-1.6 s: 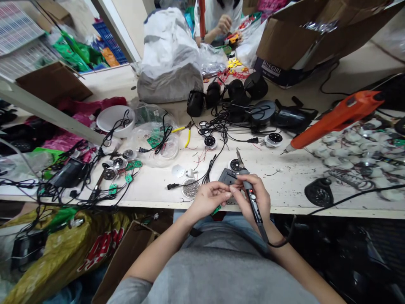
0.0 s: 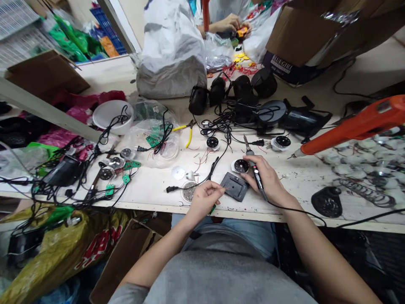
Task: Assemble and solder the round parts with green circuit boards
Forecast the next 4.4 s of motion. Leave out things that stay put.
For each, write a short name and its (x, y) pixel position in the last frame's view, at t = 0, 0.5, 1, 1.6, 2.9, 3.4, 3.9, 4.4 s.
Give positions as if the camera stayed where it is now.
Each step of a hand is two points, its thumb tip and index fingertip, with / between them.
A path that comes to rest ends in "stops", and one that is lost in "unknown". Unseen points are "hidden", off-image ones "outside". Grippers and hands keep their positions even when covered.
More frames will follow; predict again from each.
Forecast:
soldering iron: (256, 171) (261, 188) (255, 200) (279, 208) (287, 246) (285, 245) (301, 257) (291, 248)
small green circuit board: (212, 209) (213, 213) (219, 219) (224, 219) stops
round black and white part with red wires: (240, 166) (239, 182) (236, 190) (237, 186) stops
left hand: (230, 189)/(222, 192) (228, 191)/(221, 196) (232, 202)/(225, 206) (237, 196)/(227, 201) stops
right hand: (243, 172)/(243, 158) (239, 187)/(245, 168) (238, 196)/(241, 181) (256, 200)/(260, 183) (259, 223)/(251, 215) (260, 224)/(251, 216) (271, 231)/(261, 222) (263, 224)/(253, 216)

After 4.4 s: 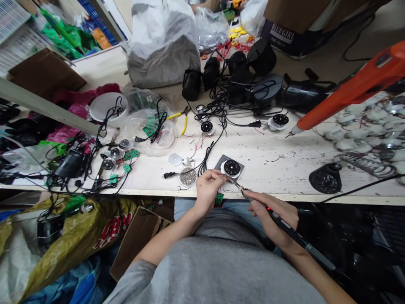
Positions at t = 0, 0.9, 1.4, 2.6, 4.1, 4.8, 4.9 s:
soldering iron: (278, 220) (278, 218) (297, 229) (256, 154) (243, 177) (259, 183) (262, 185)
small green circuit board: (219, 198) (220, 197) (220, 197) (221, 174) (226, 168) (228, 172) (228, 172)
round black and white part with red wires: (231, 168) (231, 168) (231, 168) (241, 149) (244, 145) stops
left hand: (228, 177)/(221, 182) (228, 176)/(222, 181) (230, 175)/(221, 181) (210, 155)/(209, 155) (226, 176)/(225, 163) (213, 138)/(219, 137) (213, 140)/(220, 136)
right hand: (253, 200)/(243, 194) (251, 197)/(242, 191) (269, 206)/(262, 195) (240, 155)/(252, 132) (234, 173)/(240, 154) (244, 177)/(253, 158) (246, 178)/(255, 159)

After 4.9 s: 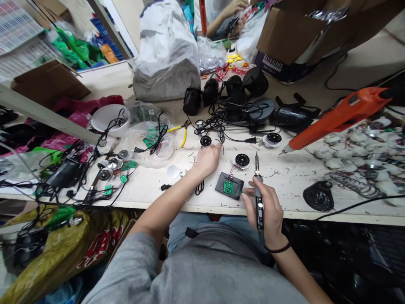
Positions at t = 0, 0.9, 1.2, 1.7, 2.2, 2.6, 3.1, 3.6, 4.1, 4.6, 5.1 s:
soldering iron: (259, 203) (251, 188) (250, 189) (246, 195) (246, 198) (258, 194) (245, 198) (265, 208) (238, 195) (237, 196) (239, 200)
black power cord with plug: (200, 185) (198, 191) (198, 197) (164, 216) (161, 217) (158, 216) (160, 215) (161, 213) stops
left hand: (212, 154)/(218, 150) (181, 188)/(197, 190) (188, 195)/(199, 196) (228, 199)/(222, 191) (225, 199)/(218, 198) (225, 202)/(217, 199) (227, 204)/(221, 202) (223, 191)/(215, 192) (221, 189)/(215, 190) (221, 190)/(214, 190) (220, 195)/(218, 196)
right hand: (244, 194)/(252, 176) (226, 182)/(240, 159) (224, 183)/(236, 161) (221, 189)/(233, 168) (224, 193)/(232, 173) (231, 187)/(239, 173) (222, 193)/(225, 177) (246, 194)/(246, 183) (225, 188)/(232, 177) (223, 189)/(230, 176) (226, 195)/(231, 183)

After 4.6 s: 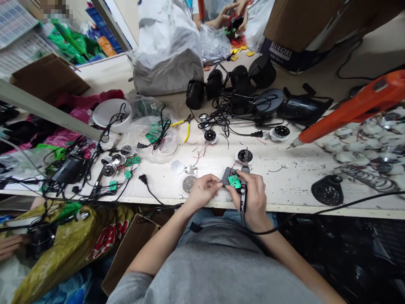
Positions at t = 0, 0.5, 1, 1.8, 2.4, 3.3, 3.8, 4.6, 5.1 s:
soldering iron: (244, 190) (246, 195) (361, 251) (328, 202) (378, 265) (363, 249) (362, 248) (317, 237) (286, 236)
black power cord with plug: (168, 206) (169, 206) (206, 209) (211, 206) (215, 205) (214, 206) (213, 206) (207, 182) (180, 201)
black soldering stand with spring coil: (328, 190) (328, 190) (328, 190) (323, 183) (289, 189) stops
left hand: (227, 184)/(220, 185) (226, 190)/(224, 191) (272, 200)/(272, 204) (274, 197)/(272, 200) (283, 188)/(283, 190) (275, 187)/(280, 190) (275, 187)/(280, 189) (209, 181)/(210, 184) (223, 187)/(223, 188)
right hand: (229, 183)/(236, 170) (232, 189)/(237, 178) (330, 225)/(338, 212) (306, 190)/(308, 178) (335, 233)/(341, 220) (327, 222)/(325, 211) (332, 225)/(329, 214) (289, 215)/(289, 205) (264, 216)/(256, 204)

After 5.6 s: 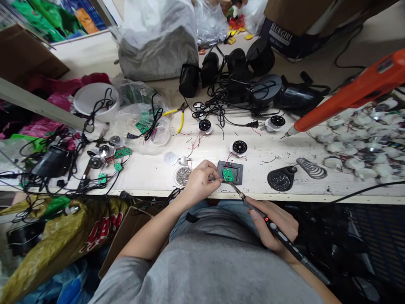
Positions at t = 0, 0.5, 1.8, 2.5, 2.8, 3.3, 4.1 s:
soldering iron: (275, 229) (275, 228) (278, 228) (275, 226) (274, 225) (271, 225) (265, 224)

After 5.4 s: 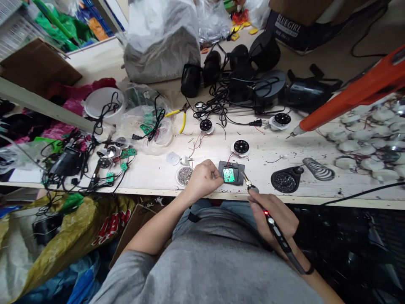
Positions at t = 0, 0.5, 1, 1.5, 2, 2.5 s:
soldering iron: (272, 223) (241, 189) (240, 189) (239, 188) (238, 188) (273, 212)
black power cord with plug: (174, 198) (213, 174) (213, 174) (210, 174) (198, 197) (181, 193)
left hand: (217, 179)/(218, 182) (218, 178)/(218, 181) (218, 178)/(219, 181) (217, 179)/(213, 177) (191, 210)/(195, 199) (177, 210)/(181, 198)
right hand: (252, 201)/(249, 190) (233, 178)/(231, 171) (232, 180)/(228, 172) (232, 181)/(227, 172) (232, 181)/(226, 173) (257, 193)/(260, 187)

